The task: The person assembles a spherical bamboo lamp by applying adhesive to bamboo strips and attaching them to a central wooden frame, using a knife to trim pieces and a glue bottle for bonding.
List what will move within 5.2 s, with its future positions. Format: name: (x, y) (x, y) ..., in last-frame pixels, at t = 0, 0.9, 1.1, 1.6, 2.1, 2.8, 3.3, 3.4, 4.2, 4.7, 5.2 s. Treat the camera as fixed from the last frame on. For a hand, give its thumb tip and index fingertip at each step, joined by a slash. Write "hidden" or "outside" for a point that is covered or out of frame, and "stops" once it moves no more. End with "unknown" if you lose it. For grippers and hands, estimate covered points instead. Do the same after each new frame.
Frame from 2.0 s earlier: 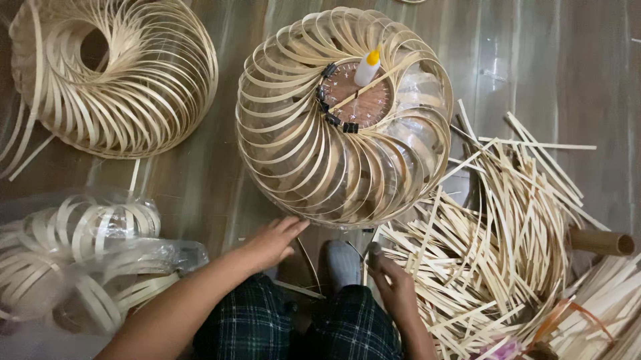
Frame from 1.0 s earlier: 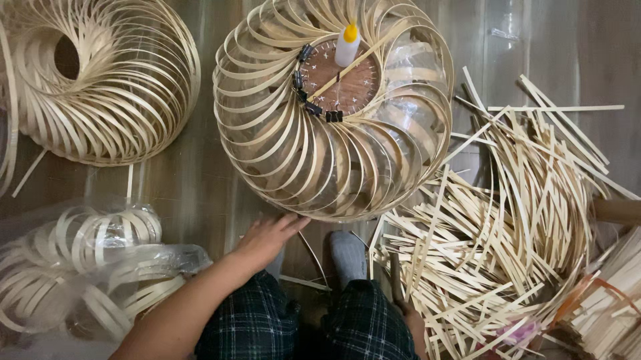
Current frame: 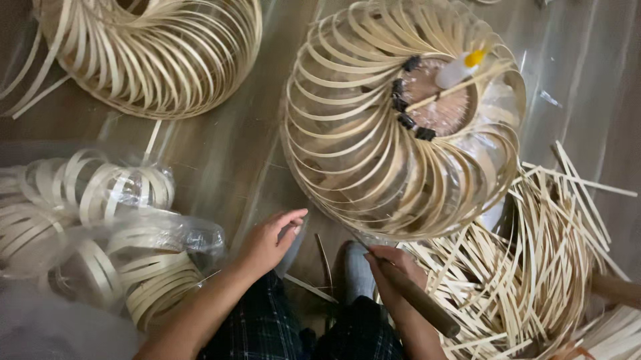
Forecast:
knife with a wooden handle: (407, 287) (379, 242) (365, 230) (344, 220) (344, 222) (352, 233) (381, 267) (383, 262) (481, 329) (397, 312) (391, 309)
left hand: (298, 227)/(305, 208) (397, 247)/(405, 240) (393, 225)/(400, 219) (371, 210)/(381, 199) (371, 213)/(379, 203) (390, 236)/(401, 227) (403, 275)/(413, 257) (392, 284)/(408, 246) (313, 239)/(344, 221) (306, 240)/(336, 219) (320, 246)/(356, 233)
right hand: (367, 259)/(378, 252) (369, 249)/(369, 237) (374, 248)/(371, 233) (373, 242)/(363, 229) (371, 238)/(363, 230) (370, 243)/(366, 233) (358, 253)/(363, 244) (358, 247)/(361, 236) (466, 320)/(478, 313) (382, 324)/(394, 326) (385, 321)/(396, 323)

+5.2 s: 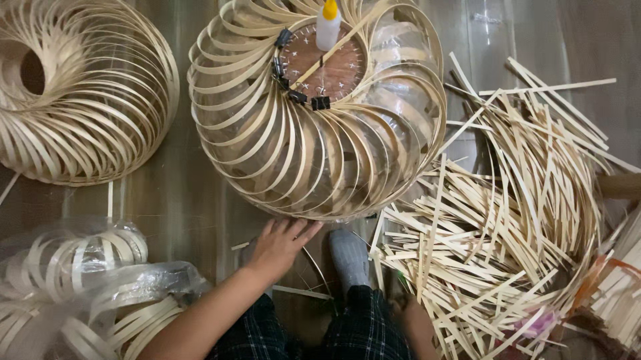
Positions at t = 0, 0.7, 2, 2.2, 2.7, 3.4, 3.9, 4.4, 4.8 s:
bamboo lamp on a round wooden frame: (317, 96) (316, 110) (290, 112) (288, 114) (286, 116) (286, 115) (285, 114) (286, 110) (282, 107)
small bunch of flat bamboo strips: hidden hidden (450, 204) (483, 193) (512, 212) (451, 261) (439, 262) (448, 282) (448, 260)
left hand: (291, 249)/(320, 225) (283, 253)/(288, 218) (238, 223)/(234, 211) (240, 223)/(236, 211) (241, 227)/(235, 216) (244, 226)/(240, 214) (243, 225)/(237, 214) (243, 225)/(239, 212) (236, 221)/(227, 216)
right hand: (392, 301)/(405, 299) (425, 177)/(409, 184) (444, 231)/(446, 232) (476, 224)/(478, 223) (486, 236)/(490, 236) (491, 256)/(492, 254) (436, 283)/(436, 283) (441, 290)/(441, 284) (438, 272)/(441, 269)

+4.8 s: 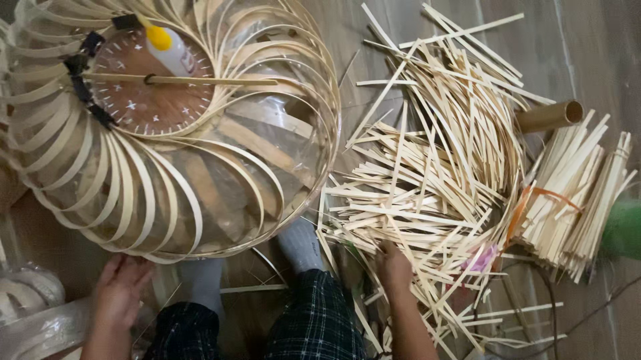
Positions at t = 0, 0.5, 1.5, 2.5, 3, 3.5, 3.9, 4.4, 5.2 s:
bamboo lamp on a round wooden frame: (167, 104) (169, 158) (169, 158) (169, 158) (169, 158) (169, 158) (169, 158) (195, 145) (136, 176)
small bunch of flat bamboo strips: (387, 238) (422, 244) (245, 337) (235, 262) (214, 273) (286, 238) (310, 231) (295, 234) (238, 229)
left hand: (133, 256)/(126, 249) (91, 291)/(95, 263) (249, 329)/(262, 317) (162, 295)/(162, 261) (169, 285)/(178, 266) (71, 270)/(93, 244) (44, 269)/(35, 258) (85, 268)/(92, 256) (154, 255)/(133, 220)
right hand: (378, 253)/(380, 248) (427, 268)/(428, 259) (300, 272)/(295, 275) (313, 274)/(315, 274) (266, 289)/(265, 285) (292, 263)/(286, 266) (308, 237)/(298, 236) (306, 251)/(308, 241) (299, 242)/(293, 228)

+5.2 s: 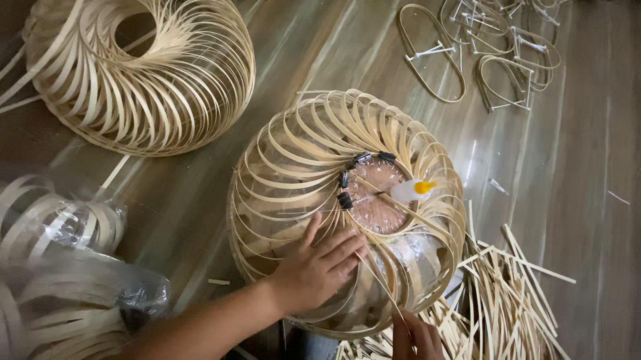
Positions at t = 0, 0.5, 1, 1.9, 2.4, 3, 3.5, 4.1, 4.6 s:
left hand: (347, 274)/(360, 246) (357, 282)/(372, 253) (368, 295)/(373, 254) (369, 295)/(371, 254) (365, 296)/(371, 253) (363, 296)/(370, 251) (361, 298)/(370, 252) stops
right hand: (396, 326)/(398, 312) (396, 324)/(400, 314) (395, 321)/(402, 314) (405, 316)/(407, 308) (403, 315)/(405, 307) (397, 322)/(400, 313) (424, 316)/(428, 307) (392, 301)/(399, 291) (394, 301)/(400, 293)

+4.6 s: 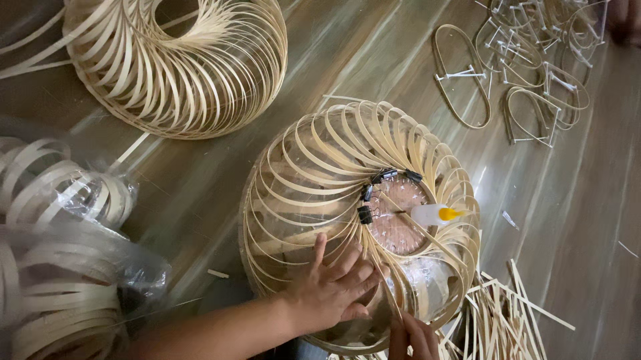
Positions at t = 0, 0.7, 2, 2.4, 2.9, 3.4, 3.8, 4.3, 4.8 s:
white glue bottle with a yellow cap: (433, 214) (433, 214) (433, 214) (463, 258) (436, 314) (431, 308) (424, 295) stops
left hand: (368, 319)/(385, 269) (366, 317)/(385, 269) (370, 316)/(382, 268) (371, 316)/(385, 266) (373, 316)/(385, 266) (376, 316)/(386, 264) (378, 313)/(387, 264) stops
right hand: (395, 322)/(402, 315) (412, 322)/(416, 307) (424, 242)/(465, 228) (462, 251)/(463, 246) (419, 323)/(447, 304) (419, 311)/(438, 295) (411, 294)/(438, 287) (413, 293)/(440, 287) (418, 294)/(442, 285)

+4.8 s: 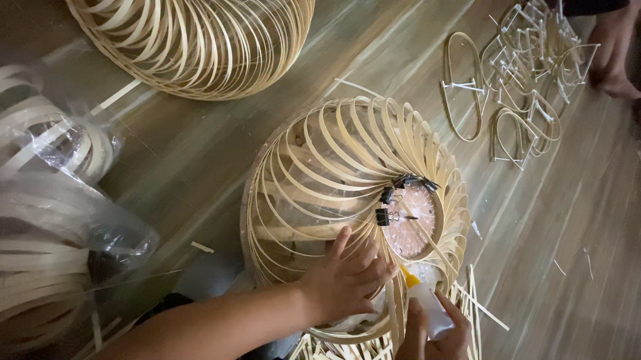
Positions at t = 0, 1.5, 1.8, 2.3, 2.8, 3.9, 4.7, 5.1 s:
white glue bottle with a yellow cap: (427, 305) (432, 303) (434, 305) (442, 304) (483, 264) (462, 223) stops
small bunch of flat bamboo strips: (396, 305) (397, 304) (397, 304) (396, 305) (403, 318) (394, 311) stops
black binder clip: (431, 185) (431, 185) (431, 185) (431, 185) (431, 185) (431, 185) (430, 178) (412, 219)
right hand: (420, 304)/(442, 298) (423, 298)/(448, 298) (423, 298)/(445, 299) (437, 300)/(454, 296) (487, 277)/(477, 260) (426, 216)/(436, 201) (437, 182)/(444, 180) (409, 236)/(426, 223)

